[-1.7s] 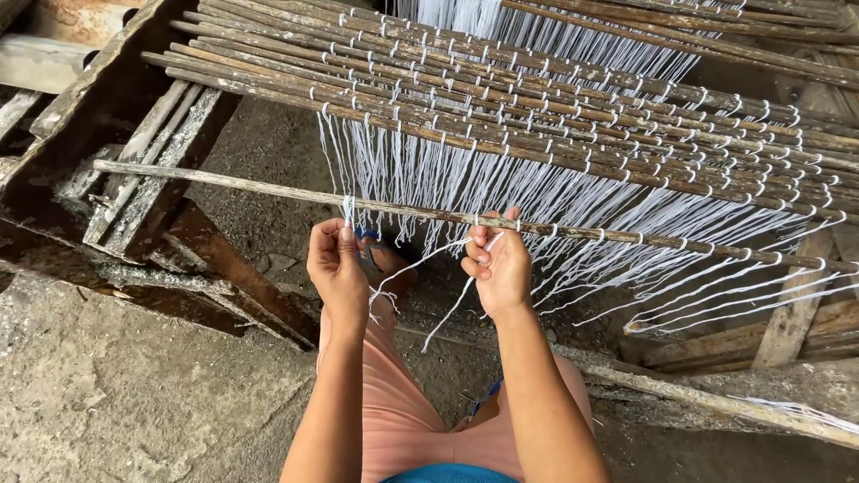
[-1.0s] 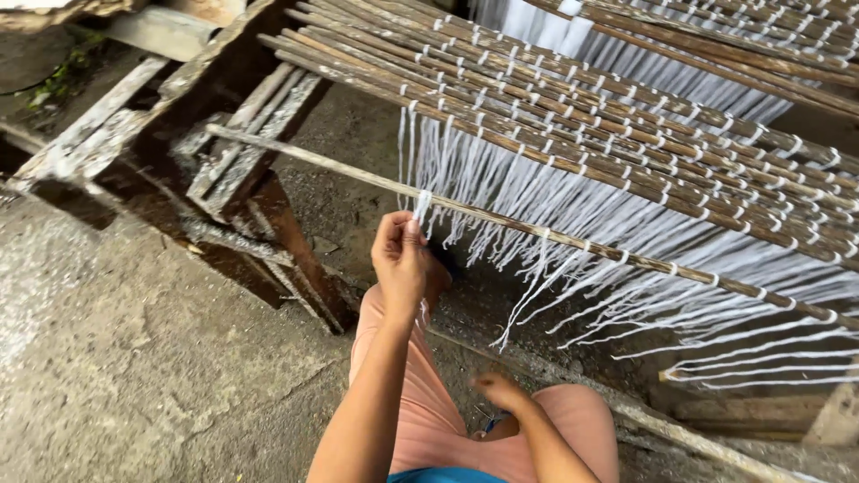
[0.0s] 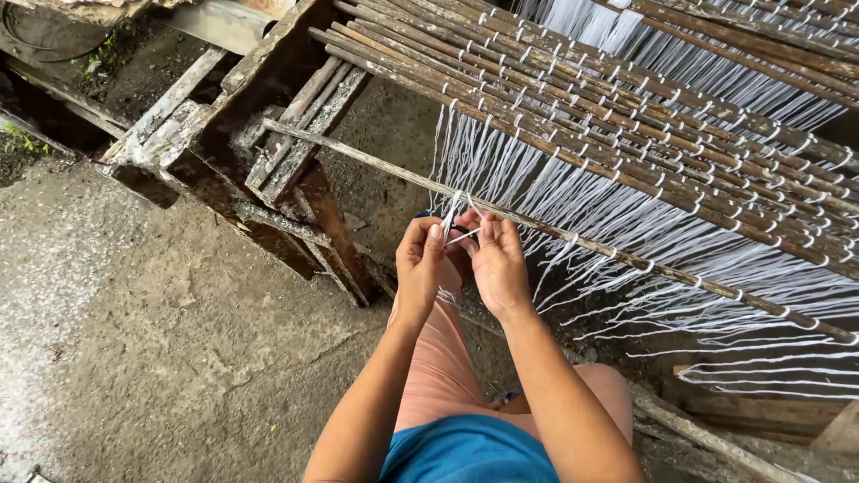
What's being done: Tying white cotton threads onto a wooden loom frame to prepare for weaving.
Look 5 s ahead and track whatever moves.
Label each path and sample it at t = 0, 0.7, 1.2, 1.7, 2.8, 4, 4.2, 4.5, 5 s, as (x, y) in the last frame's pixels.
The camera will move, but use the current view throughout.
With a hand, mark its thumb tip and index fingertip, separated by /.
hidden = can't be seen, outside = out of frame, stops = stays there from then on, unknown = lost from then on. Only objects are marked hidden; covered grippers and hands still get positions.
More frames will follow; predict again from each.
pale wooden rod with white threads: (570, 237) (557, 245) (558, 257) (558, 257) (558, 257) (558, 257) (558, 257) (558, 257) (567, 209)
small bunch of white cotton threads: (452, 215) (449, 221) (446, 226) (428, 207) (432, 211) (429, 222) (429, 222) hidden hidden
left hand: (439, 225)/(448, 223) (443, 231)/(451, 234) (437, 245)/(443, 244) (426, 214)/(433, 223) (432, 216)/(441, 228) (401, 227)/(385, 197) (381, 188)/(383, 171) unknown
right hand: (484, 222)/(478, 220) (499, 228)/(492, 213) (443, 227)/(444, 220) (490, 228)/(469, 231) (495, 228)/(462, 245) (484, 389)/(493, 362) (537, 399)/(530, 389) outside outside

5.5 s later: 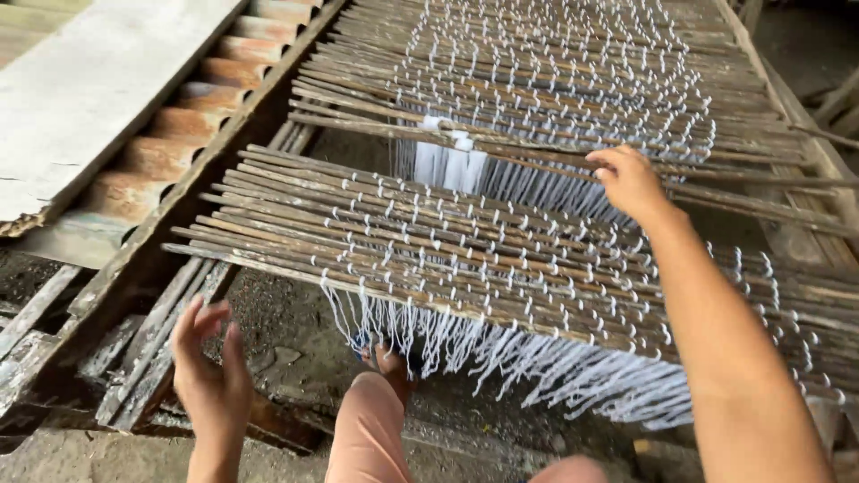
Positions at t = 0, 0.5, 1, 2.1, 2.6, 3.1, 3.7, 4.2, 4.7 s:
brown wooden rod with white threads: (564, 154) (550, 151) (587, 101) (457, 331) (541, 363) (555, 368) (502, 358) (499, 366) (499, 366)
thick bundle of white cotton threads: (475, 169) (475, 169) (472, 116) (383, 409) (404, 380) (460, 379) (466, 367) (465, 363) (449, 366)
right hand: (601, 175)/(587, 164) (565, 165)/(566, 153) (610, 120)/(608, 122) (694, 388)/(679, 367) (640, 385)/(633, 372) (660, 403)/(661, 386) (495, 379)/(493, 367) (492, 380)/(492, 373) (479, 391)/(482, 373)

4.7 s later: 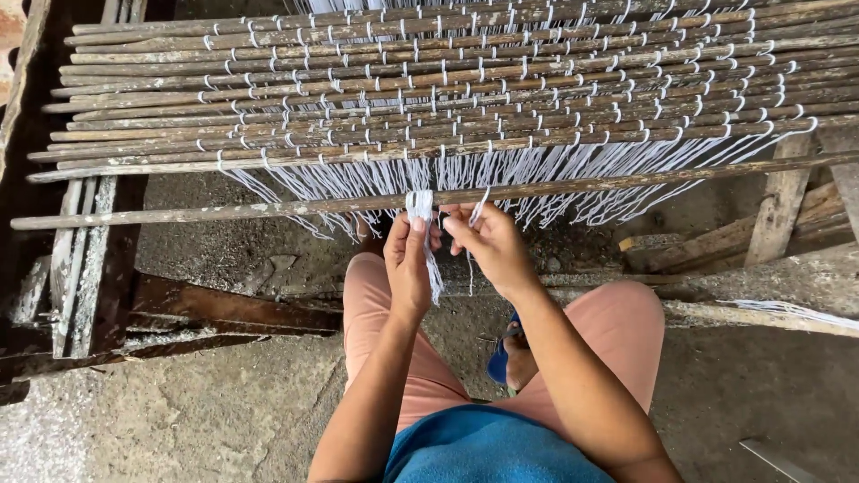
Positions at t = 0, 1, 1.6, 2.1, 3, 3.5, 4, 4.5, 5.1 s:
brown wooden rod with white threads: (456, 197) (456, 197) (458, 196) (485, 197) (524, 189) (474, 189) (455, 192) stops
thick bundle of white cotton threads: (420, 215) (419, 211) (392, 213) (376, 218) (358, 207) (390, 202) (400, 208) stops
left hand: (417, 220)/(432, 219) (412, 212)/(418, 214) (392, 212)/(400, 220) (384, 229)/(391, 224) (375, 214)/(381, 228) (399, 217)/(402, 215) (402, 217)/(410, 220) (402, 220)/(415, 223) (406, 224)/(410, 225)
right hand: (447, 225)/(448, 209) (455, 207)/(454, 204) (486, 200)/(478, 191) (492, 210)/(474, 217) (764, 178)/(755, 189) (620, 232)/(604, 235) (424, 213)/(425, 205) (438, 202)/(436, 204) (413, 216)/(414, 213)

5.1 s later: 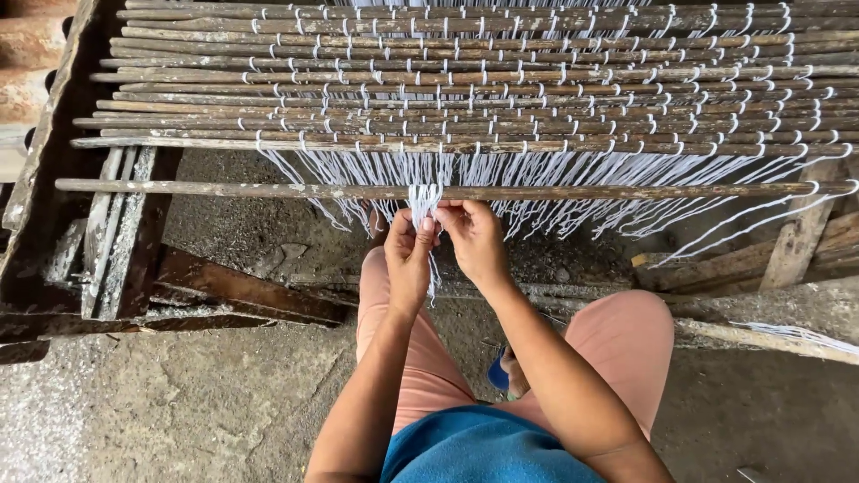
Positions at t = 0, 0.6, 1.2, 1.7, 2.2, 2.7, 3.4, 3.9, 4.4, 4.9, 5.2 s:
brown wooden rod with white threads: (476, 193) (476, 193) (476, 193) (476, 193) (476, 193) (476, 193) (476, 193) (476, 193) (472, 192) (511, 196) (509, 199)
thick bundle of white cotton threads: (424, 208) (419, 206) (419, 214) (418, 216) (412, 210) (414, 214) (410, 213) (405, 207) (392, 206) (370, 207) (369, 209)
left hand: (427, 219)/(431, 221) (416, 205)/(420, 217) (434, 228)/(432, 237) (422, 230)/(421, 234) (417, 219)/(419, 223) (426, 224)/(424, 220) (426, 219)/(419, 221) (417, 207)/(411, 218) (402, 210)/(402, 216) (398, 212)/(400, 224) (401, 213)/(399, 235)
right hand: (434, 212)/(435, 209) (445, 207)/(442, 208) (437, 225)/(441, 217) (452, 222)/(451, 220) (477, 227)/(473, 221) (432, 228)/(428, 220) (446, 217)/(449, 213) (477, 221)/(480, 203) (486, 204)/(487, 196) (636, 202)/(621, 212) (725, 201)/(705, 213)

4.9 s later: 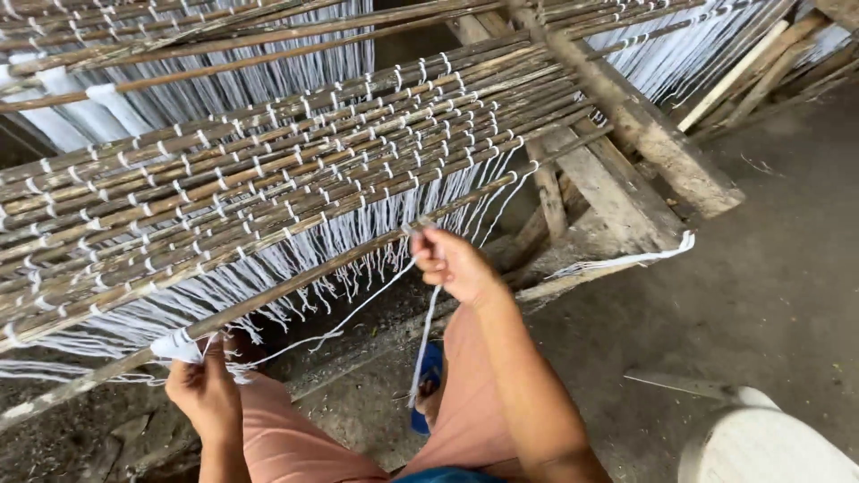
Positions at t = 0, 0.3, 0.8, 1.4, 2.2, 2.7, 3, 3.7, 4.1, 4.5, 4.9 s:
brown wooden rod with white threads: (326, 267) (326, 270) (295, 286) (288, 295) (280, 299) (282, 297) (279, 299) (327, 279) (324, 286) (299, 298) (284, 299)
thick bundle of white cotton threads: (177, 349) (174, 352) (210, 336) (212, 341) (205, 346) (207, 347) (209, 348) (188, 358) (180, 368) (196, 358) (215, 342)
left hand: (215, 337)/(223, 347) (217, 337)/(225, 360) (250, 326)/(256, 337) (213, 348)/(227, 332) (213, 354)/(227, 350) (213, 353)/(226, 354) (247, 337)/(233, 348) (206, 356)/(225, 359) (205, 362)/(222, 360) (217, 359)/(239, 354) (216, 365)/(230, 355)
right hand: (422, 230)/(415, 243) (482, 201)/(474, 216) (419, 290)/(416, 299) (245, 336)/(250, 330) (217, 348)/(227, 341) (269, 311)/(269, 309) (252, 328)/(242, 328) (388, 257)/(375, 278) (433, 236)/(434, 248) (403, 291)/(400, 306) (298, 374)/(301, 378)

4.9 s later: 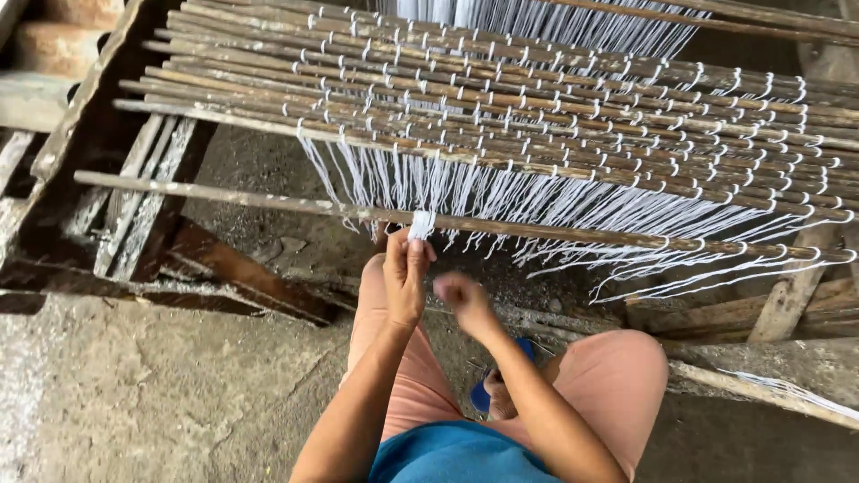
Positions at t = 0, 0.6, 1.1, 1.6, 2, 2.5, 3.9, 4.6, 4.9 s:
brown wooden rod with white threads: (486, 225) (490, 228) (491, 226) (507, 233) (506, 237) (480, 229) (484, 225) (506, 231) (503, 234)
left hand: (414, 243)/(424, 242) (414, 237)/(422, 236) (417, 236)/(427, 238) (403, 232)/(418, 244) (410, 234)/(420, 250) (421, 238)/(432, 247) (415, 237)/(419, 234) (404, 231)/(406, 233) (411, 231)/(415, 233)
right hand: (441, 291)/(440, 295) (457, 235)/(451, 233) (455, 241)/(456, 248) (562, 245)/(544, 258) (600, 242)/(565, 256) (531, 278)/(524, 291) (435, 245)/(440, 240) (494, 239)/(476, 243) (539, 240)/(508, 253)

